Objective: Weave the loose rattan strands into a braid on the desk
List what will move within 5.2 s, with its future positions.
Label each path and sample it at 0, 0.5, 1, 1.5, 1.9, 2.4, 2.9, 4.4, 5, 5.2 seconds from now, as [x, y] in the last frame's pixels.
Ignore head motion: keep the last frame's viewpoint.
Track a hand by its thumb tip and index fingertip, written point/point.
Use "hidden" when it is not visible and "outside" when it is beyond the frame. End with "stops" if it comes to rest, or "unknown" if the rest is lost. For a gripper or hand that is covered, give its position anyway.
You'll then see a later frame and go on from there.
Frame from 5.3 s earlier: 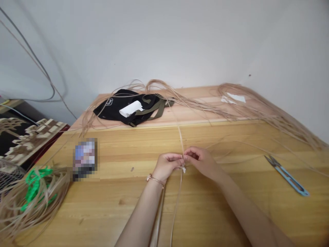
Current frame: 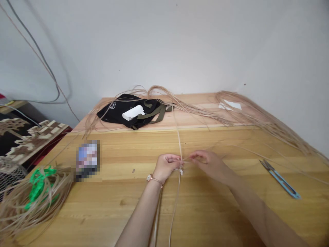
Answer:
right hand: [193, 159]/[189, 158] [189, 163]/[185, 164] [190, 163]/[184, 161] [190, 163]/[184, 162] [191, 163]/[186, 162] [190, 163]/[186, 163] [190, 163]/[186, 165] [190, 163]/[185, 164] [191, 164]/[184, 163] [190, 164]/[184, 158]

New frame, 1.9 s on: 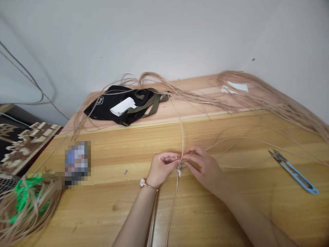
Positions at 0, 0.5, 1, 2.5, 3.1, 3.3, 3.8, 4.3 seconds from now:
right hand: [188, 161]/[182, 160] [187, 161]/[182, 161] [187, 161]/[182, 163] [186, 161]/[182, 162] [188, 162]/[180, 161] [187, 162]/[181, 155] [190, 159]/[190, 162] [187, 162]/[183, 163]

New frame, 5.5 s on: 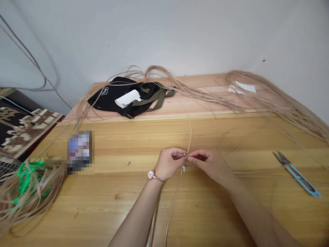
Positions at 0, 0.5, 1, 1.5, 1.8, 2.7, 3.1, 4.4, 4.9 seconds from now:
partly woven rattan braid: [185, 163] [186, 164] [184, 164] [185, 164] [184, 163] [182, 164] [181, 168] [178, 163] [179, 169]
left hand: [189, 159]/[187, 155] [189, 159]/[190, 155] [187, 159]/[189, 153] [190, 160]/[186, 151] [187, 160]/[187, 154] [188, 161]/[186, 156] [192, 165]/[189, 161] [185, 158]/[184, 155] [187, 165]/[183, 163]
right hand: [190, 158]/[188, 159] [189, 158]/[189, 159] [187, 158]/[182, 154] [185, 156]/[183, 155] [185, 155]/[183, 155] [182, 154]/[185, 159] [188, 158]/[186, 164] [176, 152]/[175, 153] unknown

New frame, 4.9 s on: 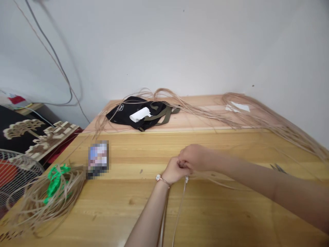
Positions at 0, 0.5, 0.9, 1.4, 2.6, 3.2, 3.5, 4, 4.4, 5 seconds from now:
partly woven rattan braid: [187, 176] [187, 174] [187, 172] [187, 170] [183, 168] [183, 169] [185, 166] [187, 167] [189, 168] [190, 170]
left hand: [194, 173]/[190, 171] [194, 170]/[191, 166] [191, 167]/[187, 165] [189, 163]/[188, 157] [188, 159]/[186, 157] [189, 162]/[186, 160] [191, 161]/[187, 158] [186, 158]/[188, 158] [189, 160]/[189, 159] [192, 161]/[190, 159]

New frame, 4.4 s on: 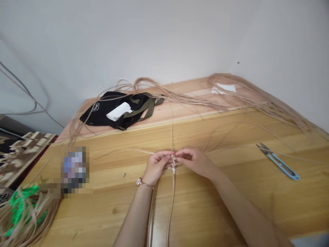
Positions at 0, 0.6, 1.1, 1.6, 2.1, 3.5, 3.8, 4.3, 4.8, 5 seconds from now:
partly woven rattan braid: [174, 164] [176, 166] [178, 169] [179, 169] [179, 169] [178, 165] stops
left hand: [173, 156]/[174, 153] [175, 156]/[175, 153] [179, 160]/[176, 158] [180, 161]/[175, 160] [178, 161]/[178, 160] [181, 170]/[177, 159] [182, 169]/[177, 159] [180, 163]/[180, 162] [181, 162]/[180, 162] [180, 160]/[180, 161]
right hand: [177, 159]/[174, 158] [182, 161]/[180, 162] [176, 154]/[176, 159] [177, 151]/[177, 155] [178, 152]/[178, 156] [178, 162]/[178, 157] [179, 162]/[178, 157] [180, 164]/[178, 158] stops

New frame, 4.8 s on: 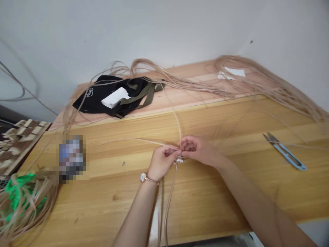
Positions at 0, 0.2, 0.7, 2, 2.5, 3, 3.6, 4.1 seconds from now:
right hand: [181, 154]/[181, 148] [182, 155]/[181, 149] [183, 155]/[180, 147] [185, 157]/[179, 150] [185, 157]/[181, 149] [185, 157]/[180, 148] [182, 147]/[184, 150] [182, 144]/[184, 149]

